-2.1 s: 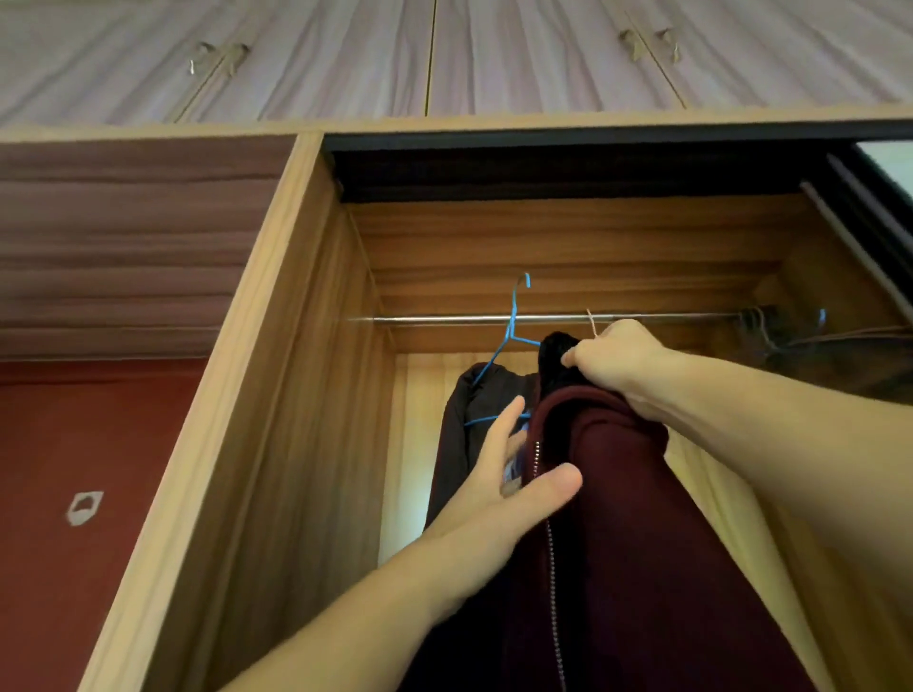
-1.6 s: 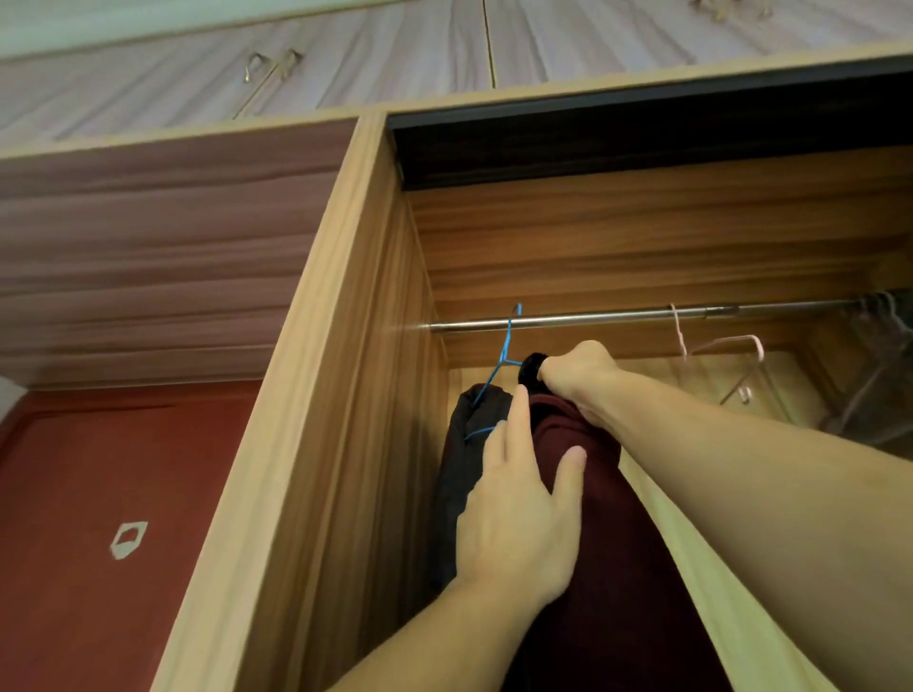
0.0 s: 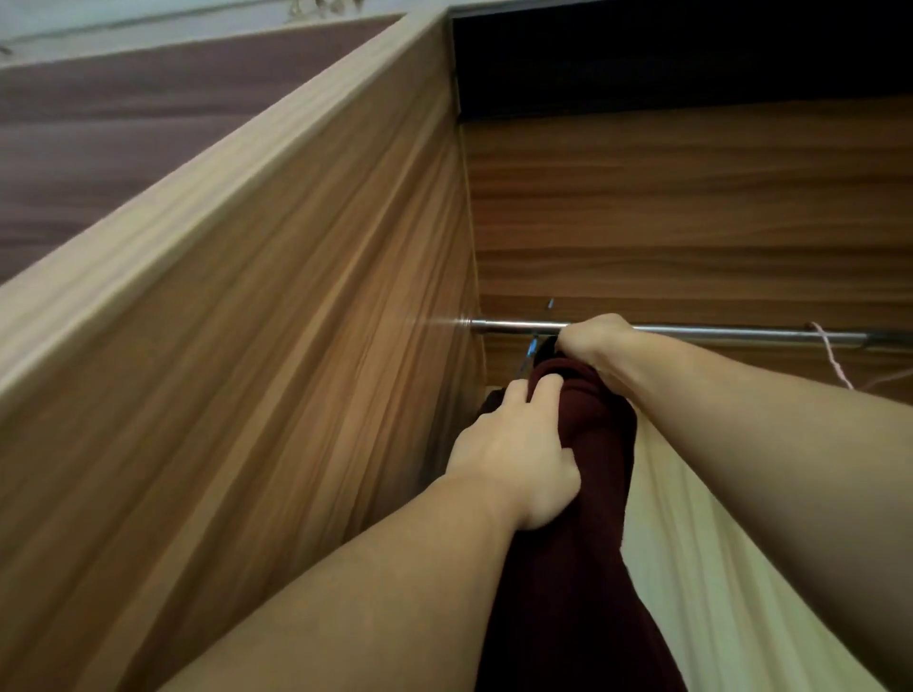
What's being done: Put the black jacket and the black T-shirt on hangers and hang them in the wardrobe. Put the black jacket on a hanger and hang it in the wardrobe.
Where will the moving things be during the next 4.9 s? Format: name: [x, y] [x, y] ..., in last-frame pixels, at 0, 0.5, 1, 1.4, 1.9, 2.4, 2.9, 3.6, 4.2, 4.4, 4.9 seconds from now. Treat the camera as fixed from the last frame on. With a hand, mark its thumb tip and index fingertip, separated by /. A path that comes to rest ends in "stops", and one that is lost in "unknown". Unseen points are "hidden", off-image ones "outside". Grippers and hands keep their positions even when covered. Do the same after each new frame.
maroon hooded jacket: [578, 549] [585, 537] [636, 565] [597, 651] outside hidden hidden hidden hidden hidden hidden
black T-shirt: [491, 402] [491, 400] [488, 444] [488, 444] [488, 444] [488, 444] hidden hidden hidden hidden hidden
left hand: [567, 443]/[560, 376] [565, 424]/[558, 376] [604, 419]/[580, 361] [596, 454]/[533, 365] outside/[544, 532] unknown
right hand: [558, 346]/[557, 344] [554, 330]/[558, 342] [561, 332]/[559, 334] [587, 339]/[586, 363] [822, 647]/[787, 595] unknown

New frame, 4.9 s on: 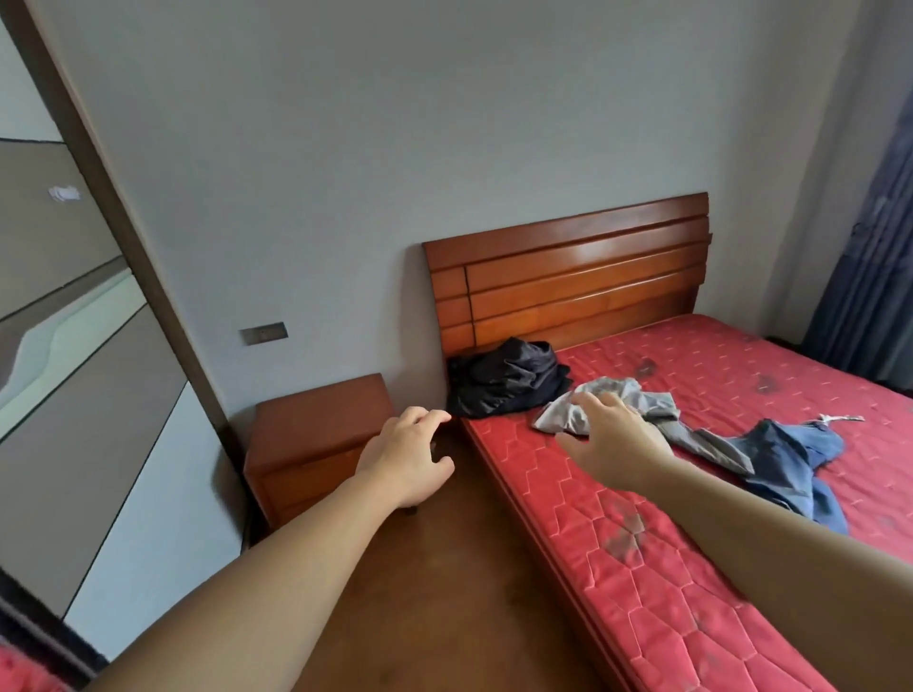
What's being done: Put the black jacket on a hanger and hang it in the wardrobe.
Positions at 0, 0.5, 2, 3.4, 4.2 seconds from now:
black jacket: [506, 378] [506, 378] [508, 376] [547, 241] [546, 190]
left hand: [449, 451]/[450, 409] [456, 361]/[454, 338] [520, 368]/[524, 357] [593, 241]/[597, 237] [575, 192]/[581, 191]
right hand: [555, 431]/[569, 395] [528, 345]/[538, 327] [541, 364]/[548, 373] [578, 201]/[587, 202] [618, 143]/[616, 142]

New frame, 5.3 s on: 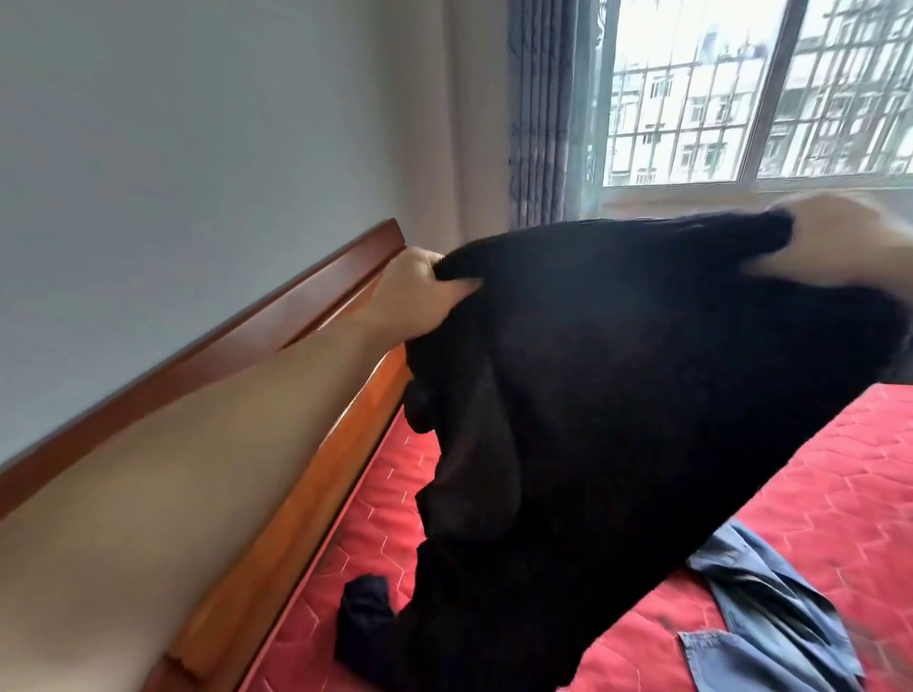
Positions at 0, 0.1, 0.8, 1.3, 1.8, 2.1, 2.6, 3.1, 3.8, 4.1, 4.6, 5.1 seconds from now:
black jacket: [585, 428] [560, 441] [579, 449] [554, 501] [568, 502] [518, 522] [507, 559] [507, 557] [649, 559] [610, 526] [802, 506] hidden
left hand: [477, 281]/[462, 301] [513, 234]/[492, 256] [492, 328]/[493, 325] [539, 375]/[547, 363] [535, 239]/[535, 284] [600, 295]/[576, 330] [515, 345]/[508, 348] [505, 369]/[510, 383] [610, 462]/[619, 444] [650, 379]/[587, 387] outside unknown
right hand: [721, 269]/[759, 249] [648, 359]/[657, 289] [648, 250]/[666, 212] [552, 319]/[568, 332] [630, 380]/[651, 371] [549, 457]/[532, 442] [553, 427]/[575, 471] [583, 365]/[565, 413] [661, 272]/[641, 265] [810, 323]/[807, 335] outside unknown

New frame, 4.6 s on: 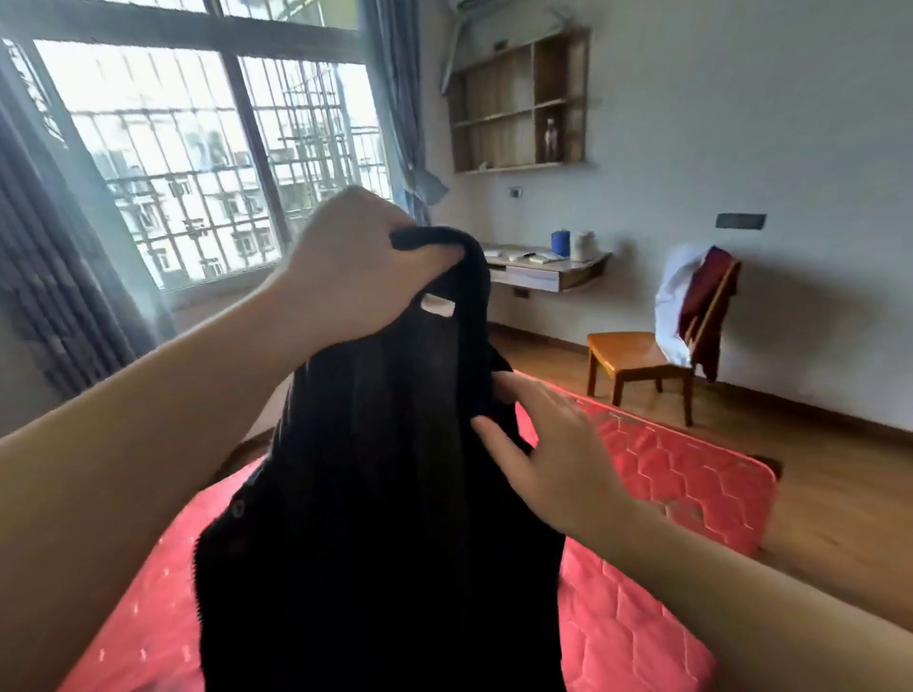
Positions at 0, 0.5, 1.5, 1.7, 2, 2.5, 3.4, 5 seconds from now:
black jacket: [392, 499] [863, 479] outside outside hidden hidden hidden hidden
left hand: [461, 236]/[408, 290] outside/[858, 241] outside outside unknown
right hand: [477, 419]/[478, 378] [885, 440]/[840, 438] unknown

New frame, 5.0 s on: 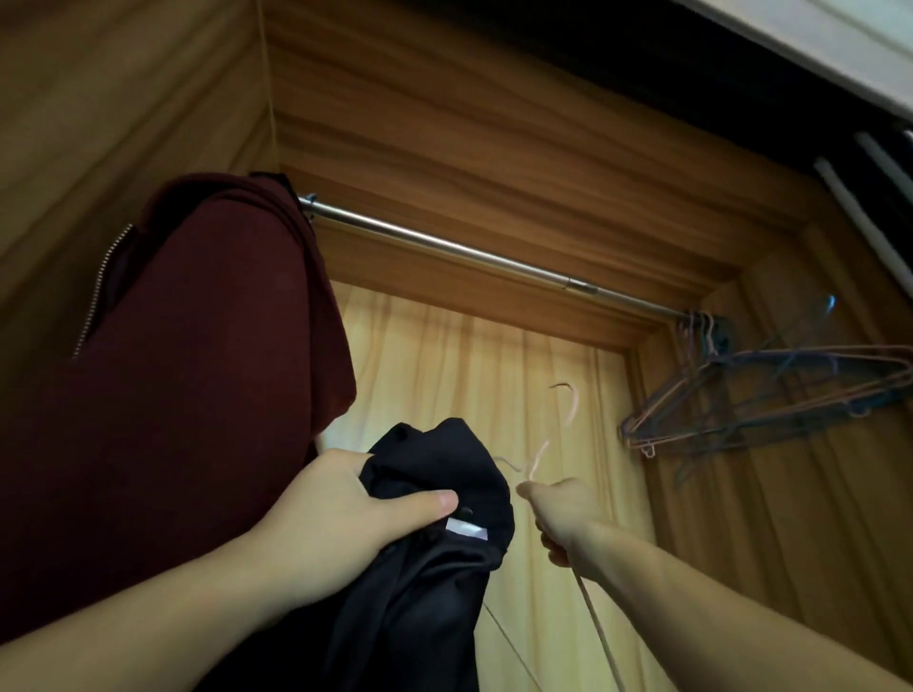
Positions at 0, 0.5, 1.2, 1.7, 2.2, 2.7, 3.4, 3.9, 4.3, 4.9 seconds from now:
black jacket: [407, 585] outside hidden hidden hidden hidden hidden hidden hidden hidden
pink wire hanger: [534, 482] [714, 583] hidden hidden hidden hidden hidden hidden hidden hidden
left hand: [456, 495]/[445, 510] [532, 620]/[531, 612] unknown

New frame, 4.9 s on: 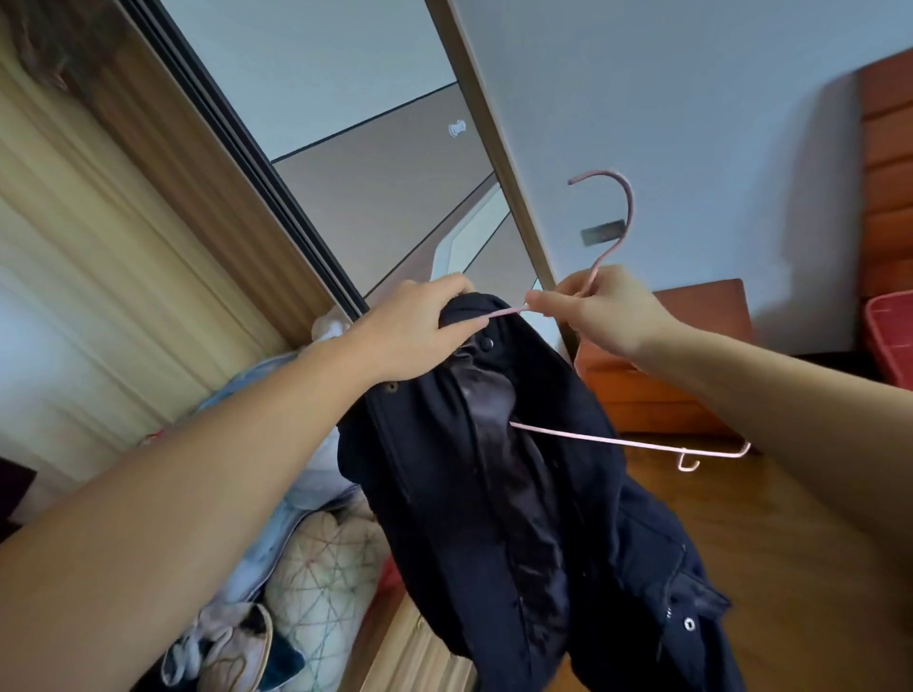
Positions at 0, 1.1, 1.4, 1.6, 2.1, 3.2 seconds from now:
black jacket: [528, 507] [379, 508] [382, 493] [383, 482] [368, 481] [378, 471]
pink wire hanger: [585, 295] [270, 326] [281, 341] [279, 326] [314, 313] [197, 321]
left hand: [485, 315]/[472, 314] [180, 401]/[184, 390] [207, 415]/[197, 411] [221, 401]/[212, 398] [227, 387]/[226, 374] [202, 349]/[205, 329]
right hand: [524, 289]/[542, 312] [496, 331]/[510, 331] [485, 288]/[491, 283] [415, 286]/[421, 278] [328, 338]/[362, 335] [184, 336]/[209, 357]

